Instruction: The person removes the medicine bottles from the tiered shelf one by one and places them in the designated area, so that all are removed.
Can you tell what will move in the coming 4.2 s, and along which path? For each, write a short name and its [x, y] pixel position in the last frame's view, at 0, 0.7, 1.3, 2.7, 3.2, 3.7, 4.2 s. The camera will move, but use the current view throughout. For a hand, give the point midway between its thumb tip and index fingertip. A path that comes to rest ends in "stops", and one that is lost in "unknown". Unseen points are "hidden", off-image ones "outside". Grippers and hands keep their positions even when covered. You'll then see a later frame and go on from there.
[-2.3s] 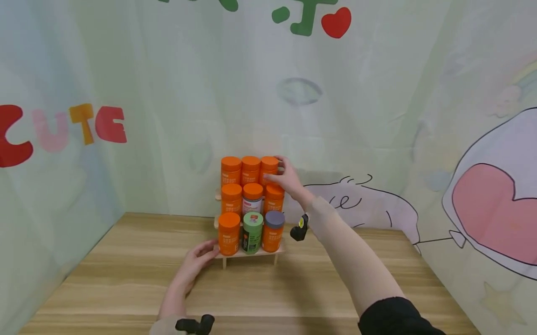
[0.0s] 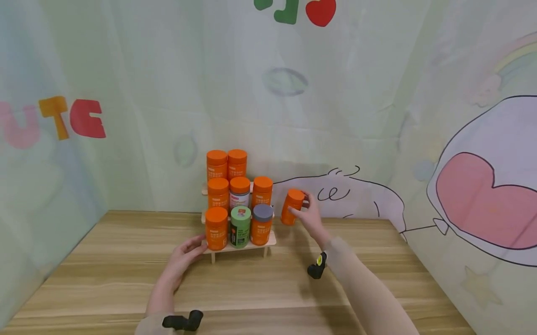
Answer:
orange medicine bottle: [292, 207] [288, 219] [285, 221] stops
right hand: [284, 198] [280, 209] [277, 213] [283, 195] [272, 166] [254, 151] [233, 152]

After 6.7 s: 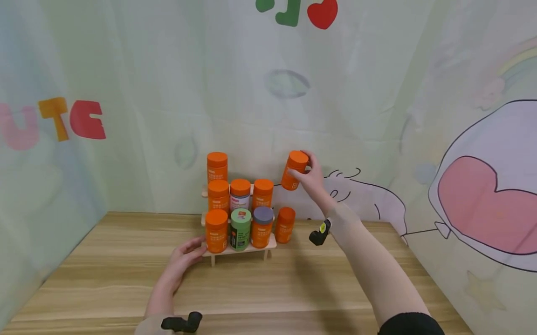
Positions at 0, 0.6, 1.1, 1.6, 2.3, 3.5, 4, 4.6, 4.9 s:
orange medicine bottle: [294, 170] [305, 190] [308, 206] [307, 217] [304, 225] stops
right hand: [284, 159] [294, 179] [298, 196] [297, 207] [294, 214] [293, 215] [299, 205] [286, 176] [271, 164]

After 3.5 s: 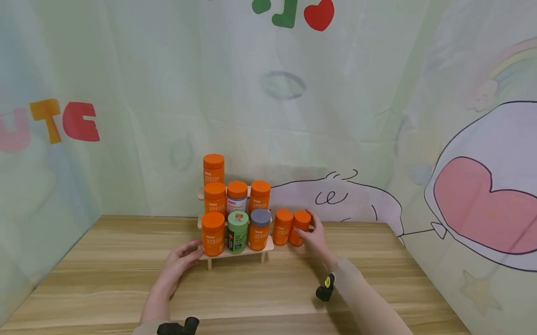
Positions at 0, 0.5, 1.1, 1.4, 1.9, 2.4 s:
right hand: [291, 217] [297, 207] [284, 177] [268, 165] [240, 154] [214, 154]

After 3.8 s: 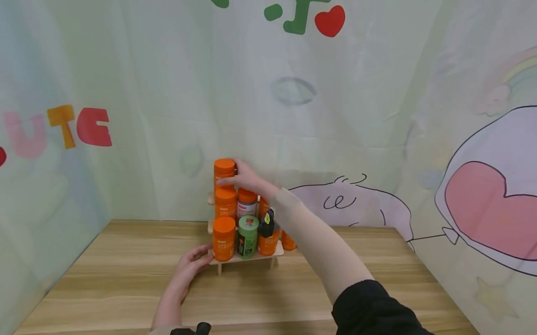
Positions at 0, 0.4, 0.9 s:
orange medicine bottle: [224, 174] [225, 174] [237, 166]
right hand: [212, 171] [214, 170] [226, 158]

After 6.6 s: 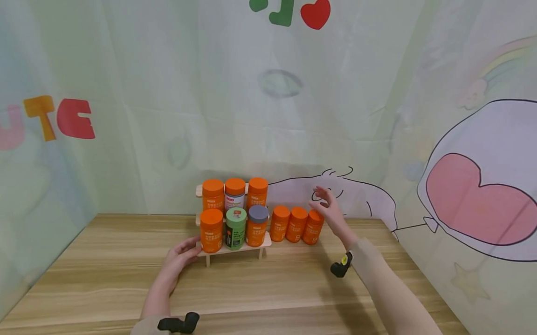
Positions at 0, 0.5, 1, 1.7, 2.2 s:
right hand: [302, 193] [278, 180] [255, 182] [247, 188] [246, 189]

